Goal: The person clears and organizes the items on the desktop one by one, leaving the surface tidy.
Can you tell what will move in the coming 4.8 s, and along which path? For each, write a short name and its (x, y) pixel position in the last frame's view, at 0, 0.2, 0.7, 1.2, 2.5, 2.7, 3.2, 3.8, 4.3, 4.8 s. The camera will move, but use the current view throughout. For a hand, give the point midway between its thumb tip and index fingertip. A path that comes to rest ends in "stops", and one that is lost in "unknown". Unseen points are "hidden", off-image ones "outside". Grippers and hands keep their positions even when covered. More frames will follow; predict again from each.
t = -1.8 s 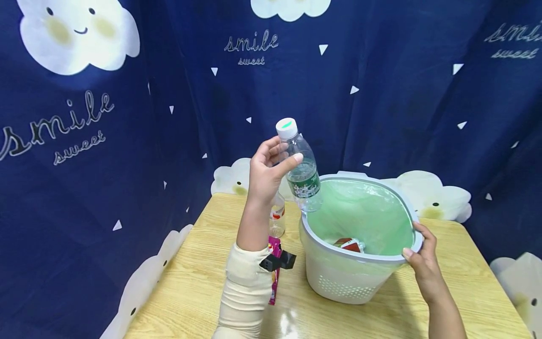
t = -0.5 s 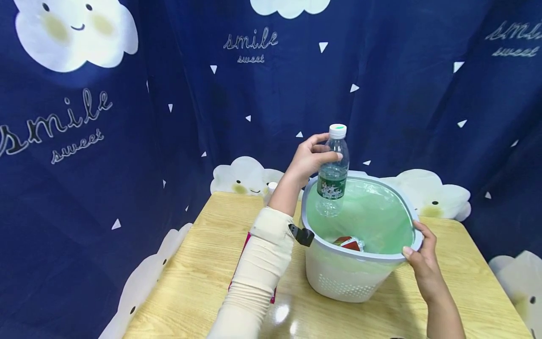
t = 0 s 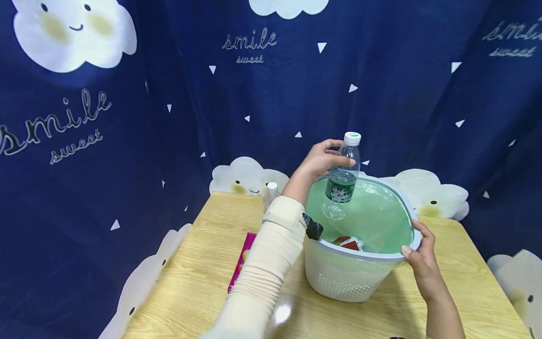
clear water bottle with green label: (342, 180) (342, 186) (348, 199) (345, 207) (350, 221) stops
left hand: (352, 154) (355, 162) (360, 178) (361, 188) (343, 182) (334, 180) (311, 190) (289, 192) (274, 195) (275, 199)

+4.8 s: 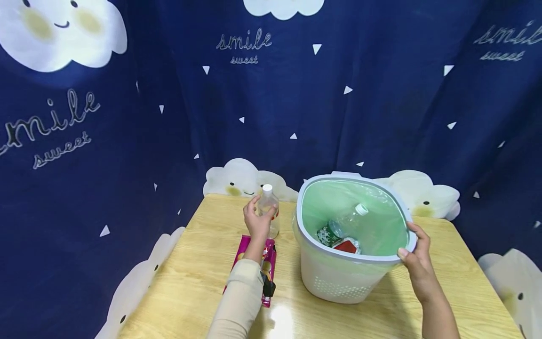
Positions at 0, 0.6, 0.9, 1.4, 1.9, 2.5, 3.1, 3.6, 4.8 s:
clear water bottle with red and white label: (268, 213) (268, 213) (268, 213) (270, 218) (268, 215) (281, 220) (313, 232) hidden hidden
left hand: (270, 201) (270, 202) (267, 198) (267, 200) (263, 195) (262, 197) (266, 198) (270, 196) (263, 175)

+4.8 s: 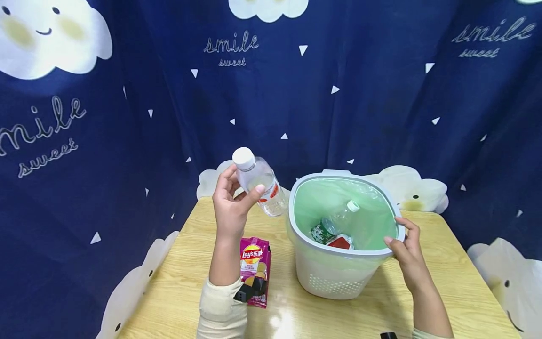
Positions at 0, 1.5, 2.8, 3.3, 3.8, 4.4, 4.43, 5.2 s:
clear water bottle with red and white label: (262, 185) (291, 158) (334, 169) (326, 184) (325, 193) (348, 234) stops
left hand: (253, 175) (285, 150) (332, 149) (335, 161) (335, 175) (341, 190) (340, 188) (331, 194)

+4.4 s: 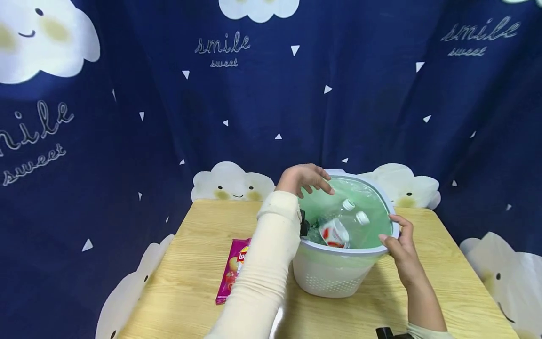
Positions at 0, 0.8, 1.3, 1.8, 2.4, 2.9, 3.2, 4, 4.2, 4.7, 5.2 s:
left hand: (335, 187) (325, 193) (313, 192) (291, 194) (260, 225) (252, 238) (244, 244) (233, 255) (232, 258) (223, 261) (225, 263)

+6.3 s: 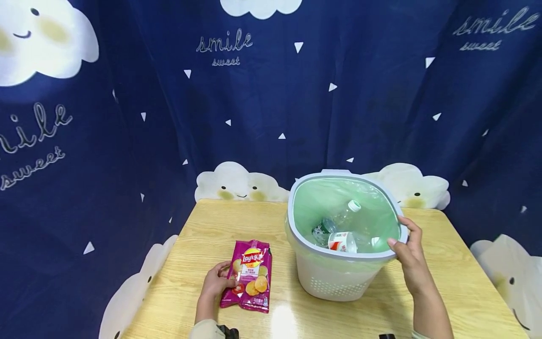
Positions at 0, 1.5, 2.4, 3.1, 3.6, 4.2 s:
magenta Lay's chip bag: (249, 275) (249, 255) (249, 237) (255, 217) (253, 203) (254, 189)
left hand: (236, 274) (235, 257) (236, 244) (241, 229) (240, 218) (241, 203)

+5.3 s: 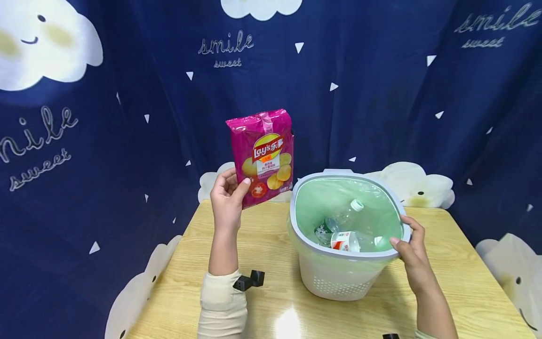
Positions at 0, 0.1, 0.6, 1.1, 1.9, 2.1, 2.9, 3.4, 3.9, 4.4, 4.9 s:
magenta Lay's chip bag: (263, 157) (265, 155) (277, 144) (299, 141) (325, 134) (334, 139) (340, 165) (338, 183) (343, 181) (345, 194) (347, 206)
left hand: (247, 174) (249, 171) (258, 160) (278, 153) (302, 135) (314, 136) (330, 151) (336, 163) (344, 159) (341, 176) (341, 193)

